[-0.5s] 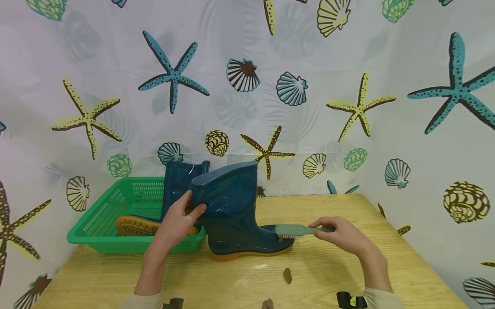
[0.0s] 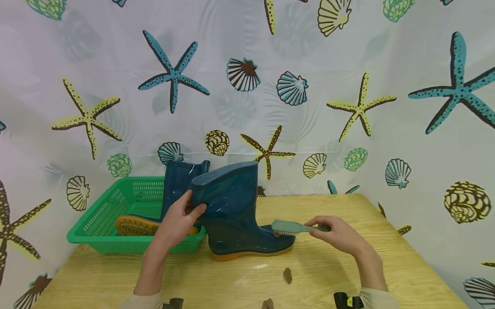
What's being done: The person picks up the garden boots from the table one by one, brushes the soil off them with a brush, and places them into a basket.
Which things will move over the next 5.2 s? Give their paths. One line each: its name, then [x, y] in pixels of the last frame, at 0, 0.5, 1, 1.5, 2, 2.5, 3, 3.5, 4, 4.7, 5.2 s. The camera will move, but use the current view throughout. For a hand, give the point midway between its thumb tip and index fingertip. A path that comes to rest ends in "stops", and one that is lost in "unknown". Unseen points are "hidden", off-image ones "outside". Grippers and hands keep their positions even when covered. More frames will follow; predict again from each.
blue rubber boot with orange sole: [235, 215] [235, 214] [236, 217] [237, 221] [237, 222] [238, 221] [238, 221] [243, 220] [243, 225] [246, 232] [241, 225]
pale green scrub brush: [299, 227] [298, 222] [292, 208] [293, 206] [294, 206] [295, 206] [294, 205] [293, 208] [285, 216] [278, 215] [290, 203]
brown soil clump: [277, 234] [281, 268] [274, 276] stops
left hand: [209, 196] [208, 195] [212, 202] [211, 212] [210, 209] [195, 197] [244, 231] [248, 216] [247, 214] [245, 210] [232, 195]
right hand: [306, 224] [304, 219] [299, 209] [296, 207] [296, 206] [297, 206] [296, 206] [296, 209] [289, 215] [285, 216] [297, 206]

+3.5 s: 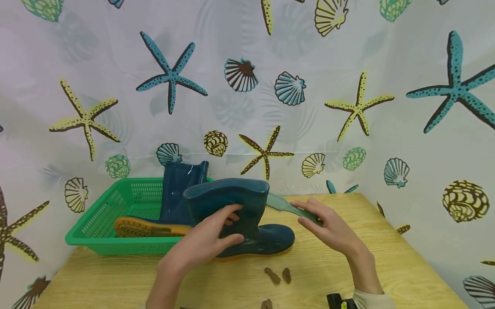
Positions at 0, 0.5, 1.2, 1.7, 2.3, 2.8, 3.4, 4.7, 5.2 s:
blue rubber boot with orange sole: [241, 221] [241, 226] [244, 232] [240, 226] [222, 218] [240, 227] [246, 231] stops
pale green scrub brush: [292, 209] [283, 216] [276, 215] [289, 203] [286, 207] [288, 218] [294, 218] [276, 212] [277, 218]
brown soil clump: hidden hidden hidden hidden [233, 189] [245, 205] [251, 218] stops
left hand: [247, 217] [245, 215] [244, 210] [230, 196] [205, 187] [221, 193] [231, 198] [235, 203] [235, 204]
right hand: [294, 209] [288, 215] [283, 216] [295, 206] [293, 209] [296, 216] [302, 215] [283, 213] [284, 216]

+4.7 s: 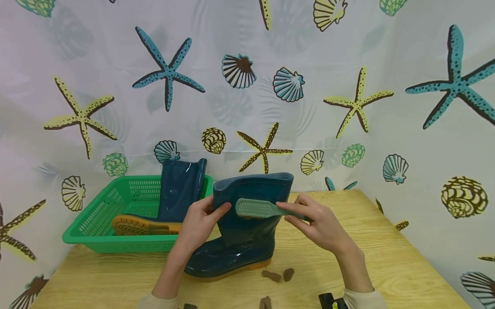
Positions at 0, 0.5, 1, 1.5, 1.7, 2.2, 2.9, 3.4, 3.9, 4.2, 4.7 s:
pale green scrub brush: [275, 209] [275, 215] [277, 208] [275, 217] [275, 218] [275, 211] [275, 219] [274, 214] [274, 220] [276, 215] [276, 216]

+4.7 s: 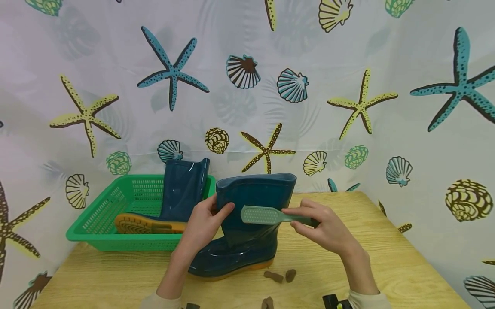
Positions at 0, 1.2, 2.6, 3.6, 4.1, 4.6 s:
pale green scrub brush: [280, 216] [281, 213] [276, 222] [290, 218] [281, 218] [294, 212]
right hand: [287, 215] [288, 213] [285, 220] [299, 215] [290, 215] [301, 211]

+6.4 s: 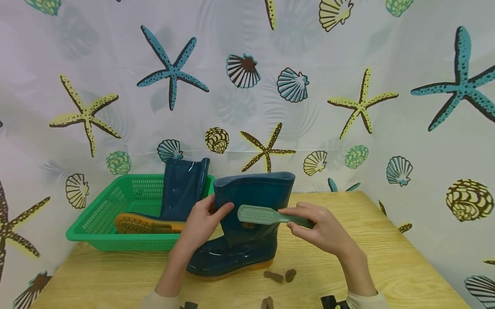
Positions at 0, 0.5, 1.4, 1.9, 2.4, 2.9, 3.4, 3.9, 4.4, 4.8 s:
blue rubber boot with orange sole: [245, 230] [243, 229] [245, 225] [246, 213] [244, 203] [215, 184] [177, 181] [166, 182] [171, 192] [171, 192]
pale green scrub brush: [276, 217] [281, 223] [288, 212] [286, 234] [293, 233] [293, 225] [291, 224] [292, 223] stops
brown soil clump: [248, 225] hidden hidden [263, 224] [270, 254] hidden hidden hidden hidden hidden
left hand: [233, 204] [236, 223] [232, 222] [234, 208] [231, 208] [200, 196] [165, 184] [154, 188] [153, 181] [159, 187]
right hand: [285, 215] [289, 221] [296, 211] [294, 229] [302, 227] [302, 221] [299, 219] stops

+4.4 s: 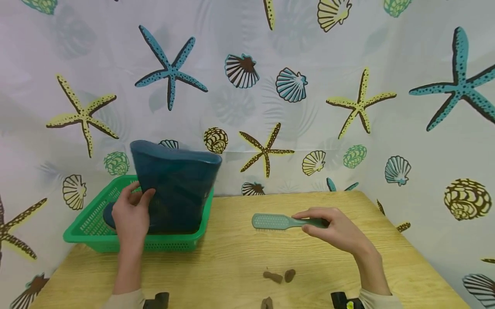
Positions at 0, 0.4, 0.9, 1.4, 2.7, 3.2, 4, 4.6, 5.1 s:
blue rubber boot with orange sole: [170, 193] [170, 193] [175, 188] [180, 184] stops
pale green scrub brush: [290, 221] [291, 220] [291, 219] [291, 220] [312, 212] [317, 213] [336, 240] [336, 252] [337, 257]
left hand: [152, 182] [158, 188] [170, 187] [178, 192] [208, 210] [210, 209] stops
right hand: [297, 219] [298, 217] [298, 217] [297, 217] [318, 212] [323, 214] [337, 241] [340, 256] [340, 259]

